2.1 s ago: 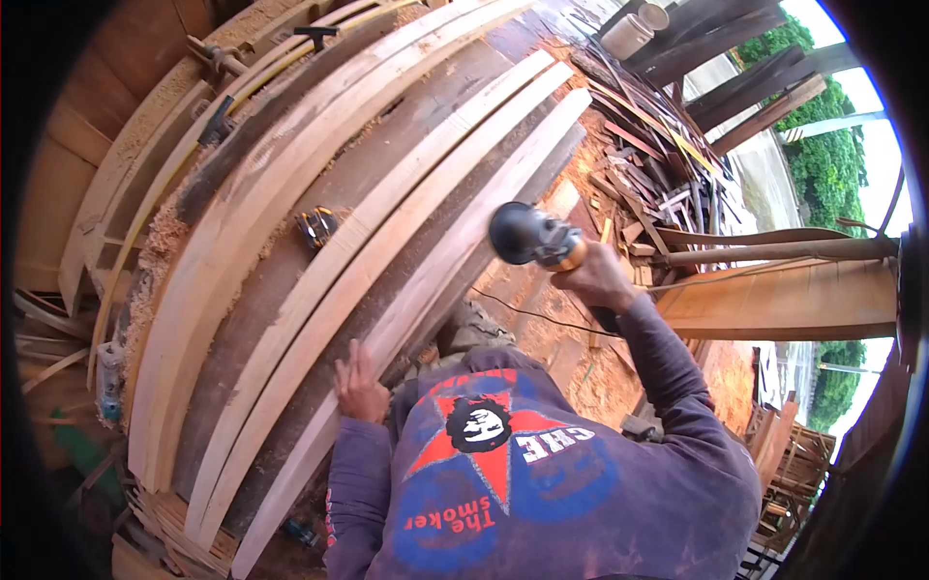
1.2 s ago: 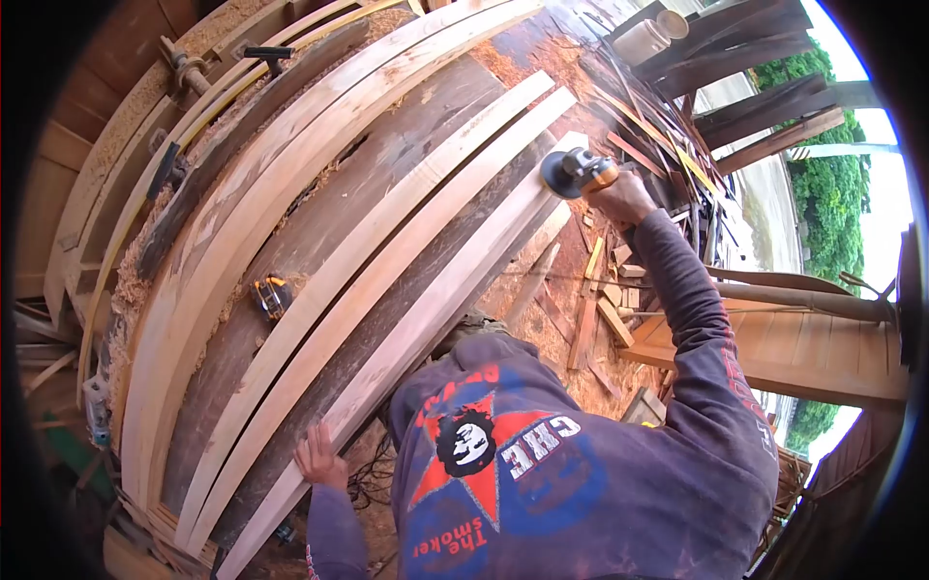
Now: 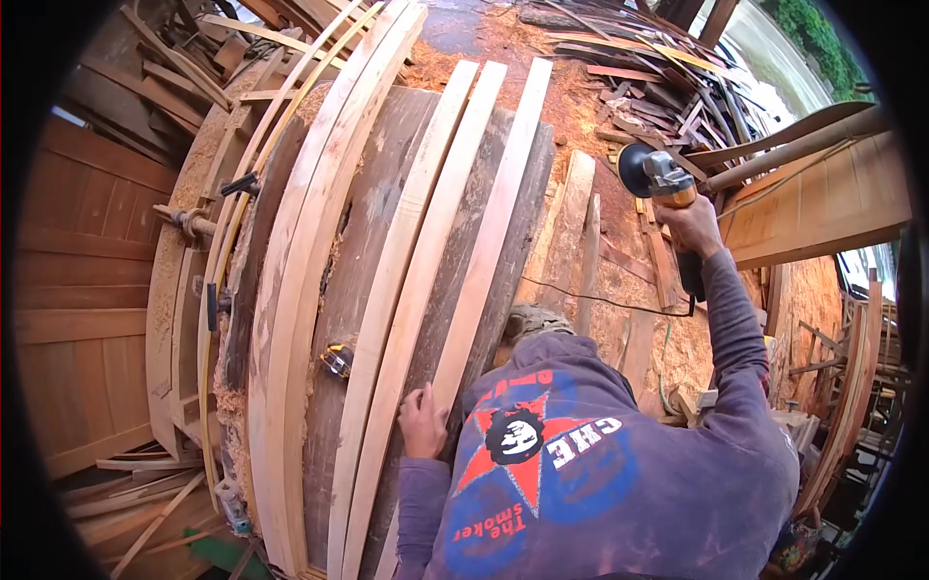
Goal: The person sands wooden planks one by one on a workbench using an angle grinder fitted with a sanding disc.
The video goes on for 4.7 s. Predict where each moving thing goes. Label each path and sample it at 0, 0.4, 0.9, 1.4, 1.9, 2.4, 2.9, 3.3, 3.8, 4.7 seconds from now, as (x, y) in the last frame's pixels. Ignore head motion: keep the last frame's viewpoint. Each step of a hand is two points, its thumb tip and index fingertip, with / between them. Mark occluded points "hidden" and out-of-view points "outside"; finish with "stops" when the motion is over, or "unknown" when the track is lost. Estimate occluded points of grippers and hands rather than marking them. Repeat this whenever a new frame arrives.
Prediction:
orange angle grinder with sanding disc: (665, 181) (588, 265) (479, 331) (531, 161) (555, 64) (558, 62) (517, 203) (452, 359) (399, 522) (481, 312)
pinkish wooden plank: (483, 268) (475, 286) (459, 341) (477, 287) (491, 261) (484, 276) (465, 370) (429, 451) (404, 519) (449, 443)
left hand: (448, 415)/(427, 386) (456, 415)/(426, 393) (446, 424)/(414, 400) (443, 426)/(415, 398) (440, 428)/(415, 400) (446, 415)/(422, 386) (449, 452)/(396, 467) (405, 538)/(377, 540) (404, 544)/(375, 551) (380, 557)/(396, 577)
right hand: (660, 213)/(666, 203) (593, 300)/(594, 270) (508, 349)/(508, 321) (552, 179)/(556, 168) (570, 81)/(566, 76) (575, 89)/(572, 85) (552, 213)/(544, 206) (494, 364)/(487, 370) (418, 529)/(412, 519) (519, 327)/(510, 327)

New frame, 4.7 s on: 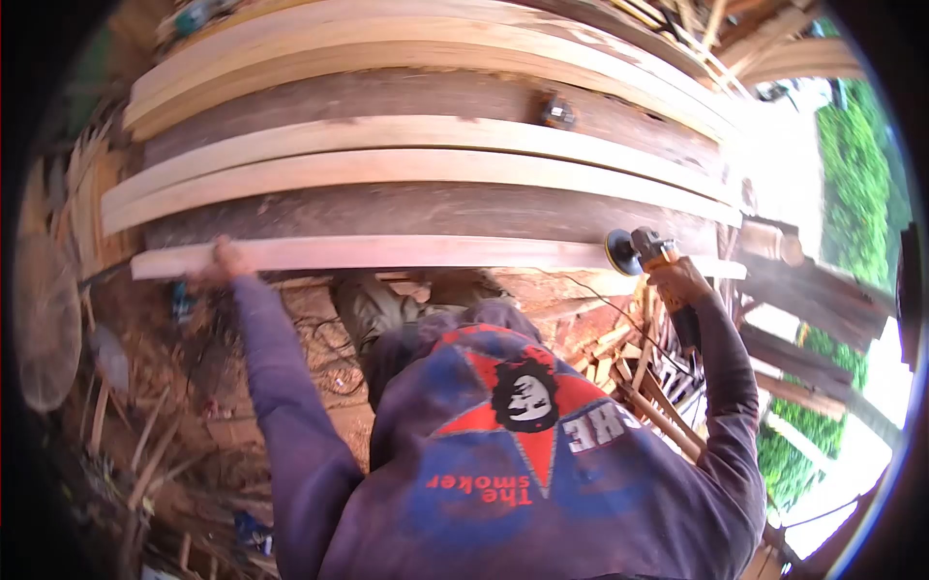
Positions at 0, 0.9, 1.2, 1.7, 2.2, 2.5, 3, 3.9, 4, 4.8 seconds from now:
orange angle grinder with sanding disc: (653, 254) (138, 252) (116, 259) (242, 248) (534, 253) (655, 262) (602, 283) (147, 256) (129, 258) (318, 239)
pinkish wooden plank: (443, 251) (193, 264) (181, 267) (216, 260) (358, 251) (421, 254) (420, 242) (218, 263) (207, 262) (291, 247)
left hand: (218, 233)/(190, 272) (154, 283)/(147, 262) (151, 280)/(149, 260) (144, 245)/(152, 244) (146, 248)/(149, 245) (142, 247)/(148, 247) (157, 238)/(157, 251) (171, 295)/(161, 281) (170, 283)/(162, 267) (157, 242)/(149, 250)
right hand: (650, 287)/(646, 280) (145, 278)/(148, 267) (119, 280)/(127, 270) (242, 283)/(257, 271) (513, 269)/(520, 261) (639, 272)/(645, 270) (579, 319)/(585, 306) (152, 281)/(159, 265) (136, 278)/(141, 270) (314, 276)/(333, 263)

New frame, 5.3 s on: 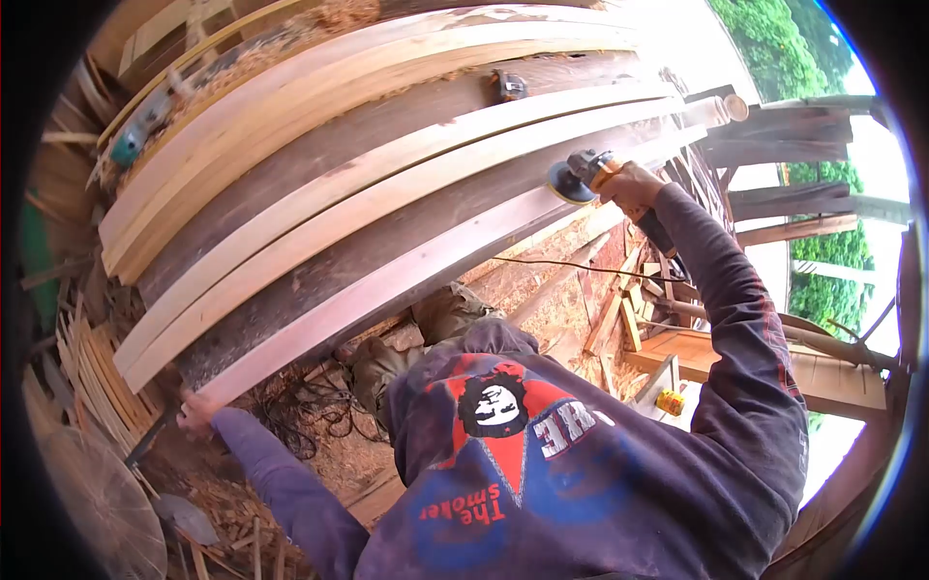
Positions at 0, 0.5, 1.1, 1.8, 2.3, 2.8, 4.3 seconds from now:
orange angle grinder with sanding disc: (597, 174) (623, 185) (503, 252) (682, 157) (713, 145) (722, 165) (719, 233)
pinkish wooden plank: (443, 251) (477, 235) (469, 236) (529, 221) (554, 218) (551, 195) (503, 65)
left hand: (186, 386)/(184, 406) (434, 284)/(434, 229) (332, 322)/(328, 291) (324, 325)/(314, 295) (324, 317)/(307, 296) (388, 296)/(366, 240) (512, 89)/(488, 93)
right hand: (603, 197)/(602, 192) (621, 216)/(622, 213) (523, 282)/(530, 256) (681, 173)/(681, 172) (706, 152)/(706, 153) (715, 166)/(716, 175) (713, 230)/(709, 234)

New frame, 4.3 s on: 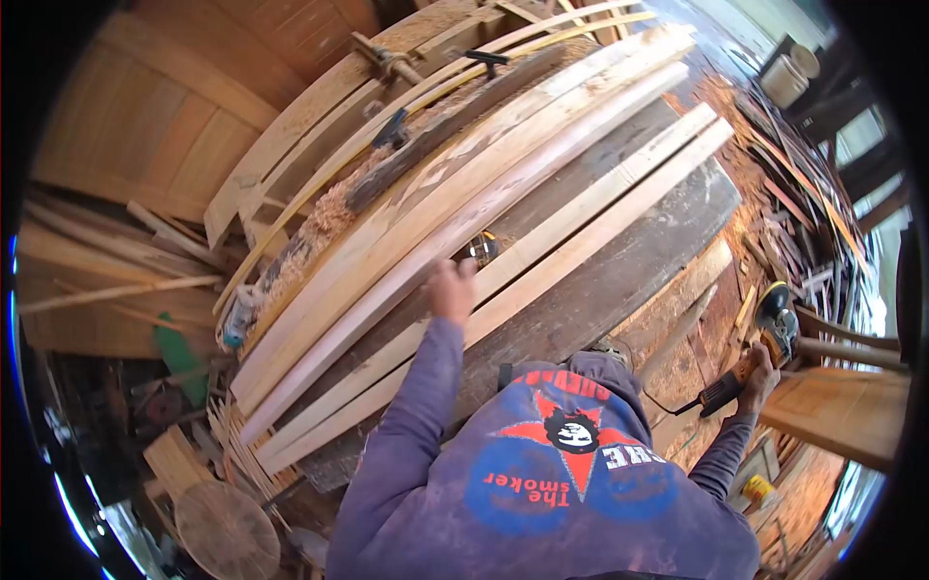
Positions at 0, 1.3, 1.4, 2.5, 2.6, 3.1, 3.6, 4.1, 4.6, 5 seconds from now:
orange angle grinder with sanding disc: (771, 341) (768, 297) (766, 307) (715, 311) (714, 311) (707, 313) (621, 335) (696, 262) (758, 191) (767, 157)
pale yellowish wooden plank: (525, 289) (525, 289) (525, 289) (476, 319) (467, 324) (510, 347) (560, 336) (588, 336) (626, 318) (635, 311)
black and yellow tape measure: (480, 249) (340, 265) stops
left hand: (470, 261)/(454, 269) (396, 271)/(368, 253) (473, 323)/(449, 292) (488, 338)/(455, 316) (488, 339)/(458, 319) (501, 371)/(481, 341) (499, 387)/(488, 365) (496, 390)/(488, 362) (495, 394)/(488, 366) (496, 399)/(487, 369)
right hand: (760, 341)/(757, 344) (756, 306)/(755, 305) (755, 313)/(755, 309) (699, 330)/(700, 323) (698, 331)/(699, 322) (693, 336)/(697, 325) (622, 367)/(631, 348) (694, 290)/(702, 276) (756, 215)/(760, 213) (763, 172)/(768, 174)

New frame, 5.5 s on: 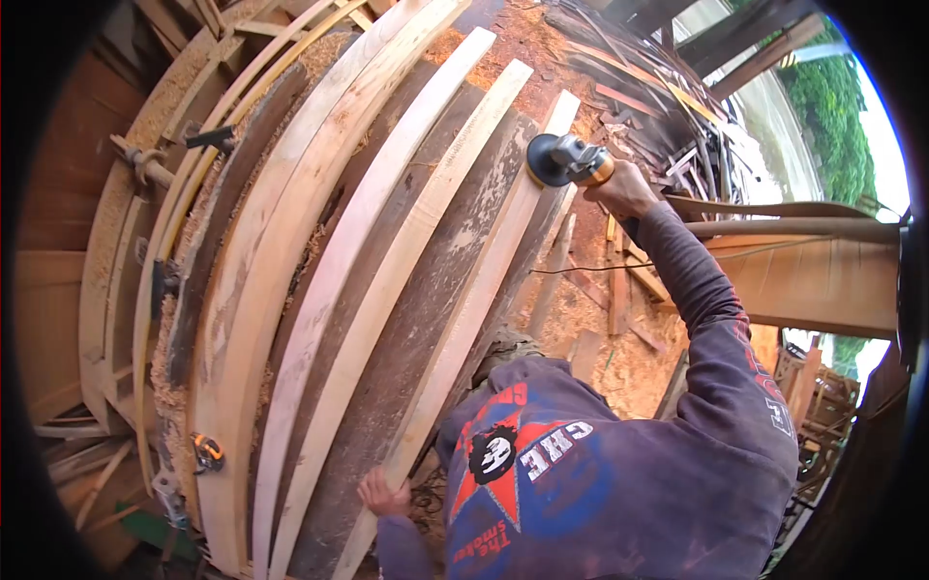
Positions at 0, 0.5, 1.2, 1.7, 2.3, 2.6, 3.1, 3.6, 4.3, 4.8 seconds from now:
orange angle grinder with sanding disc: (578, 161) (517, 297) (505, 330) (574, 179) (601, 95) (582, 142) (481, 332) (406, 494) (411, 497) (481, 382)
pale yellowish wooden plank: (464, 319) (440, 358) (440, 365) (464, 307) (479, 290) (474, 306) (418, 422) (403, 448) (404, 457) (445, 401)
left hand: (402, 479)/(380, 468) (400, 476)/(382, 466) (399, 474)/(382, 467) (400, 478)/(382, 465) (402, 478)/(382, 467) (402, 478)/(380, 465) (399, 475)/(376, 466) outside (324, 572)/(336, 574) (325, 575)/(334, 578)
right hand: (587, 195)/(590, 178) (535, 328)/(533, 301) (526, 356)/(523, 331) (587, 208)/(590, 197) (599, 122)/(605, 117) (590, 169)/(590, 157) (494, 367)/(497, 349) (423, 515)/(424, 500) (423, 516)/(424, 500) (491, 411)/(495, 398)

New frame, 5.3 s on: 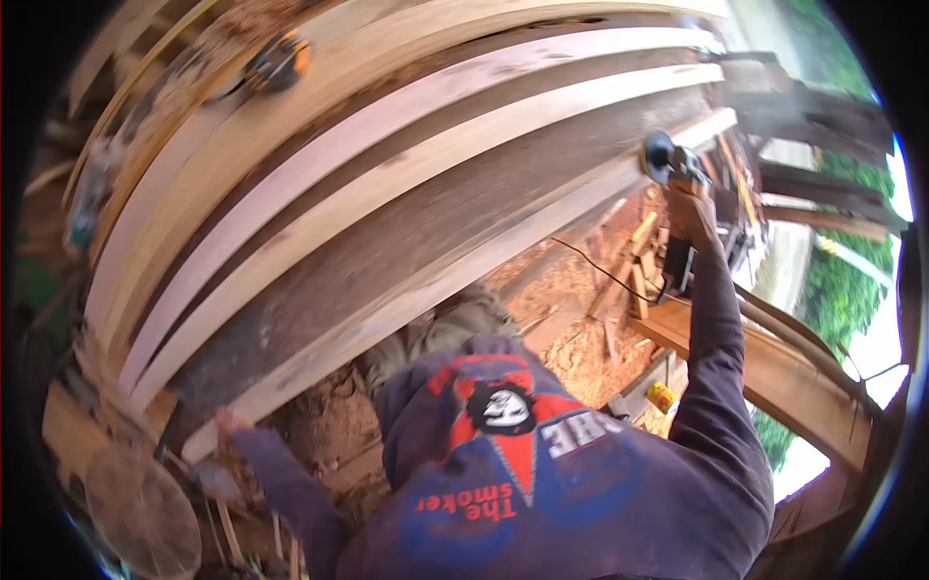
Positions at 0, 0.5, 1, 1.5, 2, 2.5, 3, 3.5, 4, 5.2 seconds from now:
orange angle grinder with sanding disc: (682, 173) (441, 317) (263, 417) (338, 407) (529, 289) (350, 392) (253, 436) (539, 295) (644, 232) (205, 453)
pale yellowish wooden plank: (472, 261) (355, 330) (332, 342) (329, 343) (367, 308) (335, 323) (355, 304) (418, 271) (432, 261) (230, 424)
left hand: (217, 403)/(220, 423) (210, 410)/(218, 429) (184, 425)/(175, 437) (183, 430)/(173, 441) (182, 431)/(172, 438) (183, 427)/(170, 435) (182, 429)/(171, 435) (181, 424)/(182, 423) (165, 420)/(163, 414) (173, 426)/(173, 419)
right hand: (669, 193)/(668, 187) (433, 359)/(446, 343) (274, 445)/(283, 423) (341, 432)/(355, 413) (509, 321)/(510, 313) (351, 420)/(368, 405) (271, 462)/(278, 442) (524, 328)/(541, 319) (620, 248)/(628, 251) (218, 473)/(216, 457)

